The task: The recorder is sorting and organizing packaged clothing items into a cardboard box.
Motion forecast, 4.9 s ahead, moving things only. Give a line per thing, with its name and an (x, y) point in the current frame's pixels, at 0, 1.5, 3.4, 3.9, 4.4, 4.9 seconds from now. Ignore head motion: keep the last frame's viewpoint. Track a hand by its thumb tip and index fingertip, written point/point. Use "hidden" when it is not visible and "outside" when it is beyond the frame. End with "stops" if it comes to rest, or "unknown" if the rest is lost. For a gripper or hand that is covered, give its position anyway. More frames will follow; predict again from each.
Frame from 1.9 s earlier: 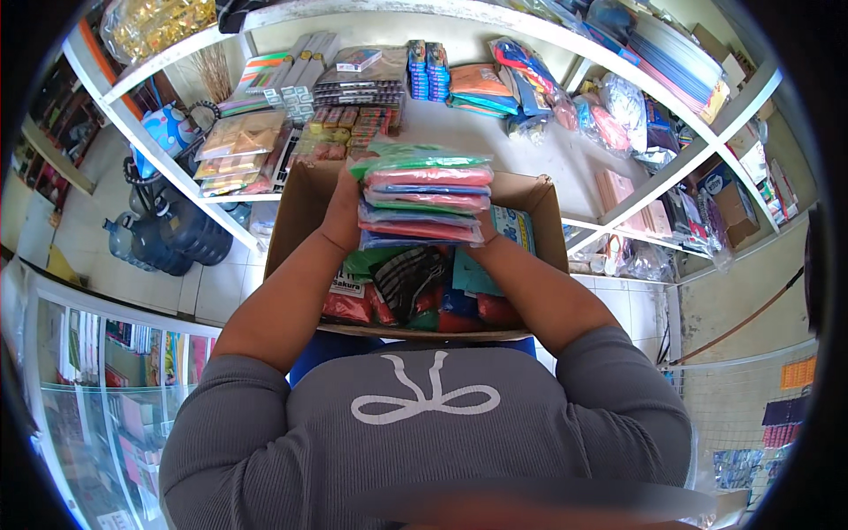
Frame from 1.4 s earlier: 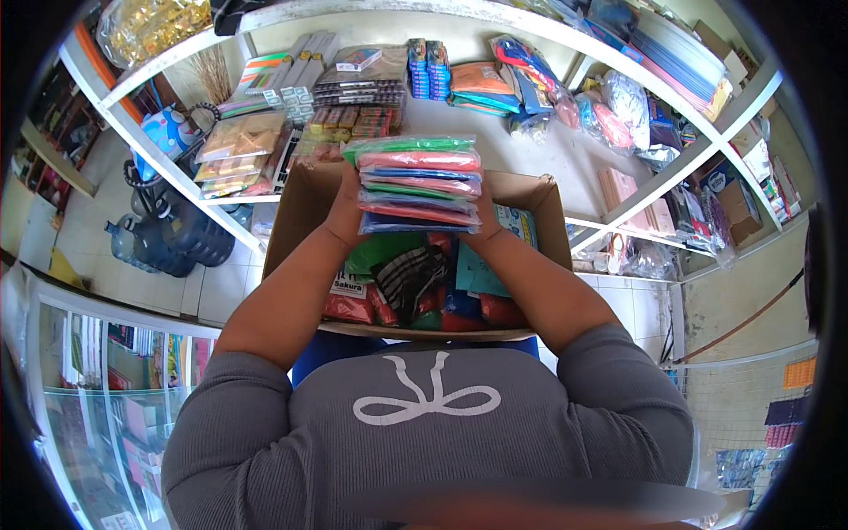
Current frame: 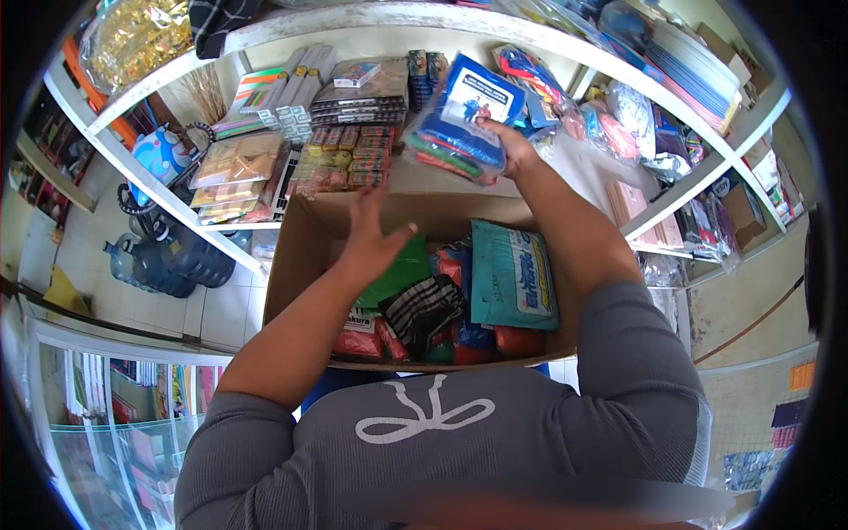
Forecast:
stack of colorful raincoat packs: (465, 119) (433, 164) stops
green raincoat pack: (395, 272) (390, 273) (438, 256) (386, 200) (395, 202) (445, 245)
black plaid cloth: (423, 313) (423, 313) (481, 210) (467, 201) (479, 212) (480, 196)
left hand: (407, 223)/(378, 181) (386, 269)/(392, 249) (418, 244)/(443, 231) (323, 184)/(373, 166) (342, 175)/(340, 168) (453, 264)/(451, 224)
right hand: (478, 121)/(469, 124) (411, 274)/(402, 237) (446, 249)/(459, 204) (451, 231)/(451, 205) (455, 237)/(447, 214) (446, 237)/(466, 182)

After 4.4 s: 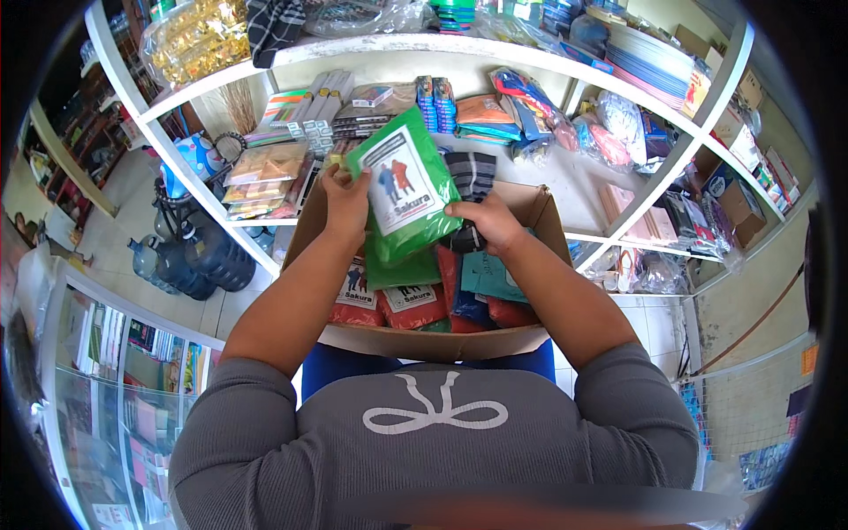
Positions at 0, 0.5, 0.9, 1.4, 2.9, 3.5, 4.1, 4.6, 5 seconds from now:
green raincoat pack: (401, 188) (441, 221) (437, 204) (413, 180) (420, 195) (457, 189) (484, 185) stops
green raincoat pack: (400, 269) (400, 269) (400, 269) (400, 269) (400, 269) (402, 265) (405, 268) (406, 270) (411, 242)
black plaid cloth: (468, 192) (467, 176) (485, 169) (480, 171) (463, 243) (480, 165) (472, 207) (467, 202) (448, 160)
left hand: (360, 164)/(359, 164) (445, 225)/(447, 204) (435, 222)/(440, 197) (407, 189)/(413, 174) (411, 219)/(409, 214) (391, 277)/(373, 228) (385, 274)/(376, 234) (389, 263)/(394, 258) (397, 237)/(407, 219)
right hand: (448, 209)/(443, 195) (440, 208)/(454, 165) (465, 188)/(476, 159) (464, 187)/(469, 170) (455, 214)/(447, 206) (488, 191)/(487, 168) (485, 219)/(481, 207) (483, 212)/(471, 199) (458, 189)/(459, 148)

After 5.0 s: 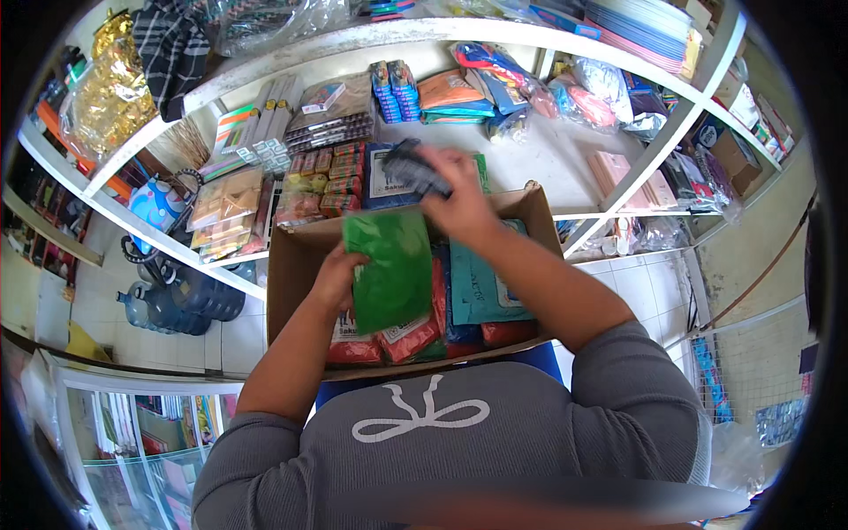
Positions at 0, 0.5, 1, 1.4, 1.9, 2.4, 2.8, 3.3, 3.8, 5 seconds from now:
green raincoat pack: (390, 270) (377, 301) (393, 333) (394, 335) (384, 342) (379, 331) (372, 329) (396, 316) (395, 327) (402, 311)
black plaid cloth: (415, 170) (432, 343) (437, 363) (441, 365) (441, 375) (446, 314) (472, 345) (439, 257) (392, 270) (385, 290)
open cardboard box: (413, 282) (413, 282) (424, 311) (422, 316) (423, 321) (419, 314) stops
left hand: (374, 262)/(382, 237) (359, 304)/(359, 283) (372, 336)/(373, 318) (371, 339)/(373, 322) (363, 353)/(365, 346) (360, 340)/(359, 326) (357, 340)/(356, 332) (375, 322)/(388, 305) (371, 333)/(392, 294) (341, 294)/(399, 279)
right hand: (433, 200)/(426, 151) (459, 357)/(426, 347) (464, 386)/(433, 380) (463, 388)/(434, 381) (466, 392)/(440, 386) (460, 344)/(447, 319) (484, 362)/(472, 343) (440, 305)/(439, 267) (420, 310)/(387, 281) (400, 332)/(379, 303)

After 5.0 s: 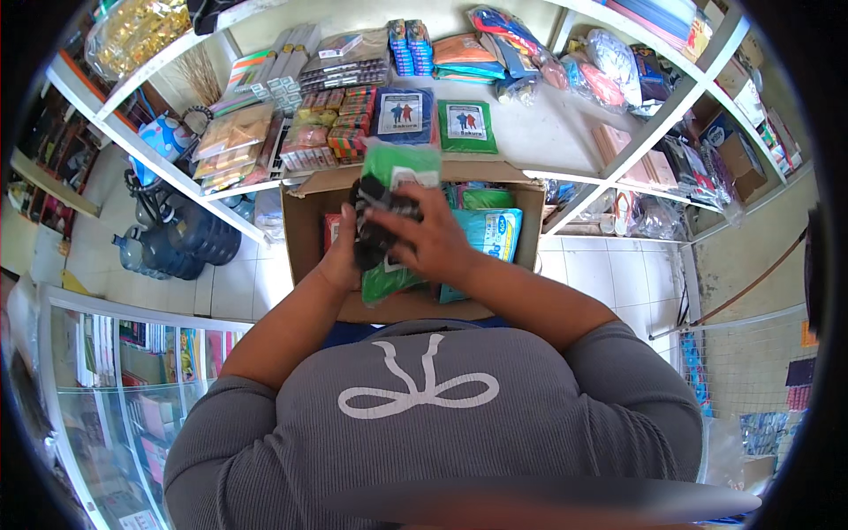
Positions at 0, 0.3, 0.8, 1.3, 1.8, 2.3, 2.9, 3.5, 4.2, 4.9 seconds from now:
green raincoat pack: (398, 219) (408, 223) (372, 203) (395, 255) (479, 85) (469, 125) (508, 129) stops
black plaid cloth: (380, 221) (367, 210) (387, 263) (401, 286) (390, 279) stops
left hand: (339, 200)/(396, 199) (391, 245)/(399, 210) (336, 199)/(374, 187) (387, 258)/(396, 244) (294, 253)/(274, 228) (297, 267)/(288, 242) (295, 273)/(291, 249) (283, 253)/(282, 231) (256, 260)/(265, 243) (288, 237)/(283, 234)
right hand: (393, 247)/(376, 210) (393, 226)/(371, 192) (413, 271)/(389, 249) (420, 253)/(387, 231) (491, 110)/(495, 104) (485, 148)/(498, 141) (533, 151)/(545, 143) (538, 246)/(535, 226) (554, 238)/(550, 226) (518, 227)/(518, 225)

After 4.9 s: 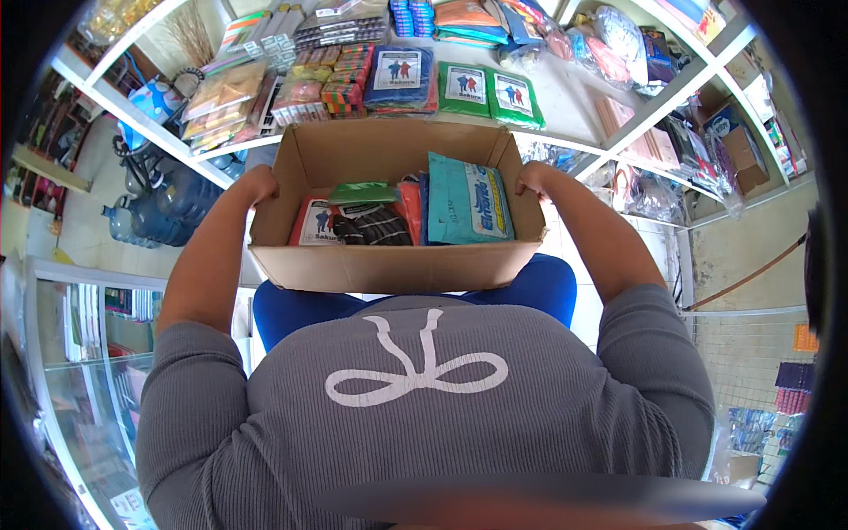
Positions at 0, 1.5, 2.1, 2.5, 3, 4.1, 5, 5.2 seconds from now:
green raincoat pack: (363, 193) (363, 193) (363, 193) (363, 193) (363, 193) (362, 188) (380, 130) (375, 114)
black plaid cloth: (371, 227) (371, 227) (371, 227) (371, 227) (371, 227) (397, 235) (381, 104) (363, 126)
open cardboard box: (398, 207) (386, 205) (413, 226) (410, 227) (411, 219) (409, 205) stops
left hand: (278, 193)/(273, 190) (243, 233)/(245, 209) (306, 237)/(303, 223) (301, 242)/(299, 230) (316, 238)/(313, 212) (341, 218)/(347, 213) (337, 129)/(396, 121) (324, 144)/(391, 133)
right hand: (516, 191)/(516, 189) (514, 214)/(511, 193) (516, 233)/(519, 223) (509, 235)/(513, 222) (491, 228)/(491, 201) (421, 254)/(410, 240) (393, 174)/(381, 139) (375, 190)/(357, 153)

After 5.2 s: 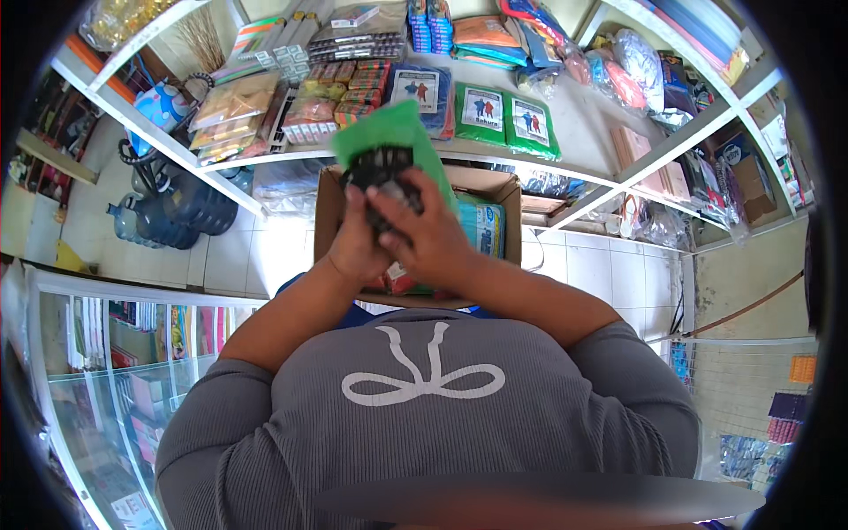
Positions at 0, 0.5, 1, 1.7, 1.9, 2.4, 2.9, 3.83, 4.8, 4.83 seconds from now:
green raincoat pack: (395, 166) (361, 154) (402, 213) (403, 212) (403, 172) (364, 184) (408, 214) (528, 130) (572, 139) (572, 139)
black plaid cloth: (383, 183) (408, 231) (393, 184) (470, 241) (459, 242) (478, 168) (369, 199) (395, 272) stops
left hand: (338, 186)/(406, 171) (302, 170)/(370, 149) (397, 245)/(412, 213) (373, 232)/(418, 213) (362, 187)/(361, 152) (372, 221)/(379, 187) (387, 259)/(414, 229) (389, 230)/(389, 216) (321, 260)/(310, 242) (314, 261)/(303, 247)
right hand: (389, 234)/(373, 197) (421, 260)/(389, 251) (399, 233)/(381, 198) (467, 186)/(439, 185) (449, 214)/(436, 184) (455, 200)/(473, 166) (392, 246)/(366, 228) (547, 155)/(559, 135) (510, 244)/(515, 225) (508, 251)/(511, 233)

